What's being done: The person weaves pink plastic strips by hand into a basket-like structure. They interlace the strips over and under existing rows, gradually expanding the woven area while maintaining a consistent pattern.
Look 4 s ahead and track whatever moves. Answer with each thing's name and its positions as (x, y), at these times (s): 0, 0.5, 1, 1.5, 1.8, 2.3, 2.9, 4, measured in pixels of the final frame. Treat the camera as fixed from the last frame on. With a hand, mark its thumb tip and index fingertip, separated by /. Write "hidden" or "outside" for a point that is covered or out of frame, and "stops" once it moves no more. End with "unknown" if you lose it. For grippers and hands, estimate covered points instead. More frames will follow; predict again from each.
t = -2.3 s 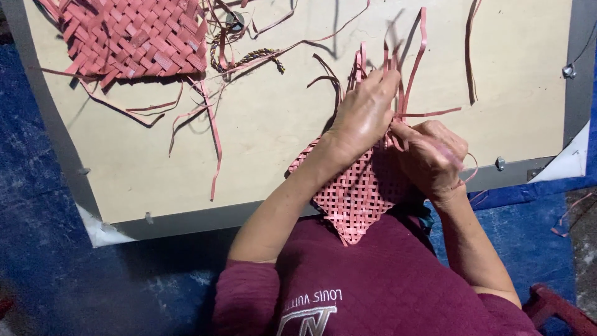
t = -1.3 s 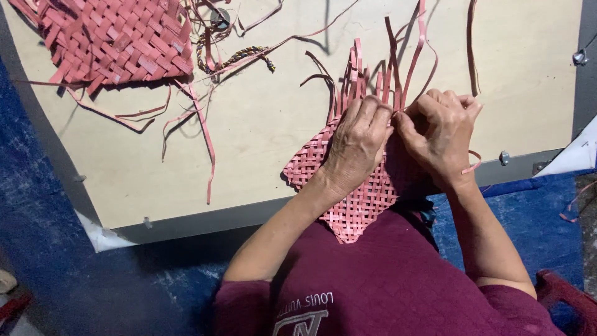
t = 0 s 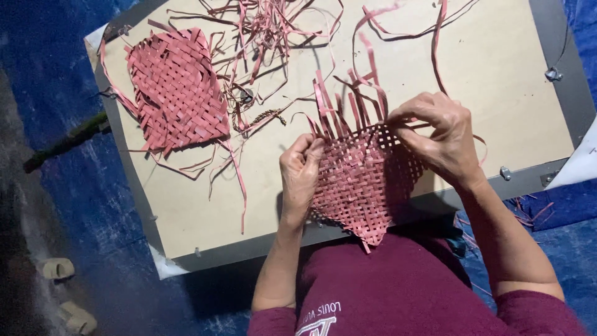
pointed pink open-weave piece with loose strip ends: (362, 179) (354, 180) (355, 169) (353, 167) (353, 170) (353, 175) stops
left hand: (321, 144)/(327, 148) (352, 125)/(355, 111) (363, 124)/(361, 118) (362, 124)/(361, 124) (362, 121)/(360, 125) (363, 123)/(370, 120) (370, 116)/(368, 119) (378, 135)/(376, 114)
right hand: (393, 129)/(387, 121) (381, 120)/(376, 115) (371, 121)/(370, 111) (369, 121)/(371, 115) (374, 122)/(375, 115) (392, 110)/(390, 104) (390, 110)/(386, 97) (390, 120)/(383, 118)

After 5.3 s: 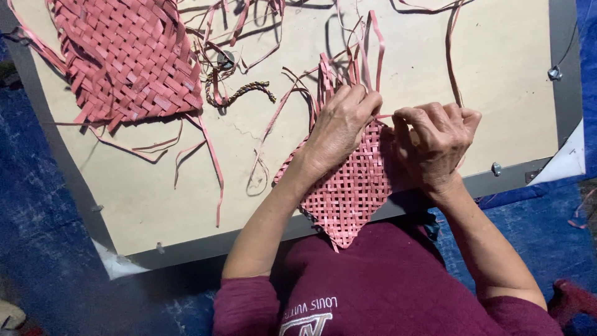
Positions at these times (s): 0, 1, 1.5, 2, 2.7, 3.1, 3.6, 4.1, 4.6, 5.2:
left hand: (372, 116)/(379, 106) (375, 119)/(374, 109) (369, 116)/(370, 111) (365, 93)/(376, 100) (357, 129)/(365, 113) (360, 135)/(375, 116) (356, 136)/(375, 116) (358, 133)/(374, 117) (368, 142)/(374, 118) (371, 142)/(376, 124)
right hand: (403, 111)/(400, 117) (380, 138)/(382, 144) (382, 146)/(375, 138) (377, 151)/(372, 155) (380, 158)/(374, 141) (375, 158)/(376, 143) (379, 152)/(390, 134) (405, 131)/(404, 129) (401, 119)/(399, 119) (389, 116)/(395, 108)

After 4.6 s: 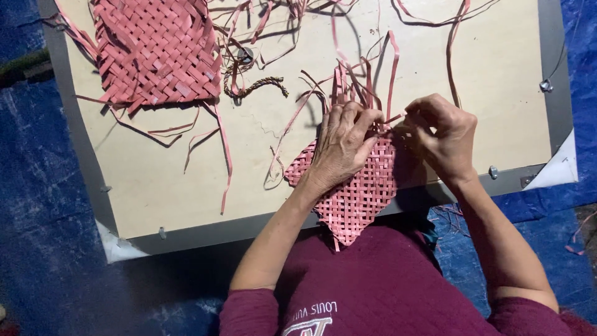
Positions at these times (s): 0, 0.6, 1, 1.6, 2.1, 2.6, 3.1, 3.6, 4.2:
right hand: (407, 114)/(405, 113) (396, 110)/(402, 103) (392, 115)/(399, 110) (393, 126)/(396, 120) (390, 121)/(390, 124) (395, 119)/(391, 122) (391, 123)/(388, 118) (383, 119)/(389, 122) (392, 117)/(395, 132)

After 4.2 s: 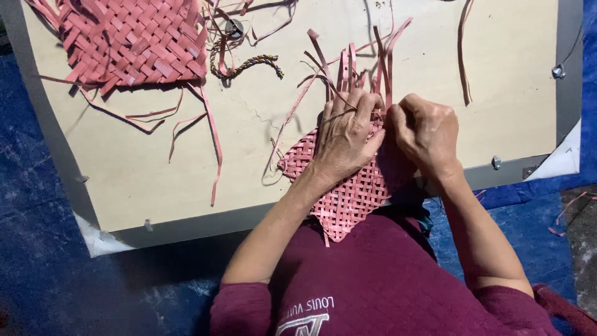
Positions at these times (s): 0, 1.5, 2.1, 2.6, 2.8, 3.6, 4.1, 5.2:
pointed pink open-weave piece with loose strip ends: (345, 173) (357, 174) (349, 173) (349, 177) (350, 176) (348, 177) (345, 176) (373, 178)
left hand: (381, 133)/(379, 109) (326, 119)/(329, 92) (357, 133)/(374, 118) (363, 132)/(377, 120) (366, 134)/(377, 125) (368, 130)/(375, 126) (371, 129)/(377, 125) (392, 118)/(417, 89)
right hand: (397, 104)/(399, 120) (404, 140)/(404, 124) (381, 119)/(387, 107) (382, 99)/(388, 101) (381, 105)/(387, 104) (390, 139)/(388, 128) (393, 137)/(385, 128) (434, 150)/(436, 138)

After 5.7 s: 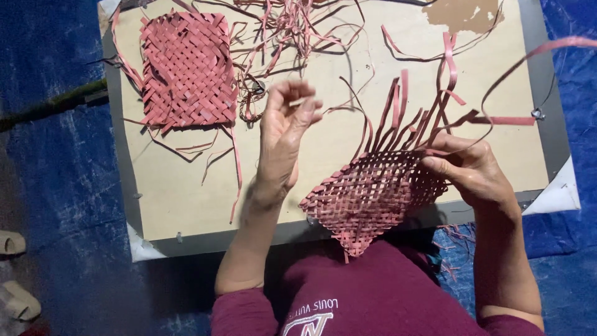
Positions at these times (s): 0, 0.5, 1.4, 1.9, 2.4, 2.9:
left hand: (312, 104)/(309, 88) (357, 151)/(362, 144) (352, 150)/(352, 143) (350, 155)/(351, 150) (341, 156)/(348, 162) (353, 163)/(359, 151)
right hand: (422, 162)/(417, 156) (417, 161)/(415, 157) (419, 150)/(411, 145) (407, 146)/(408, 152) (386, 159)/(394, 135) (370, 168)/(365, 156)

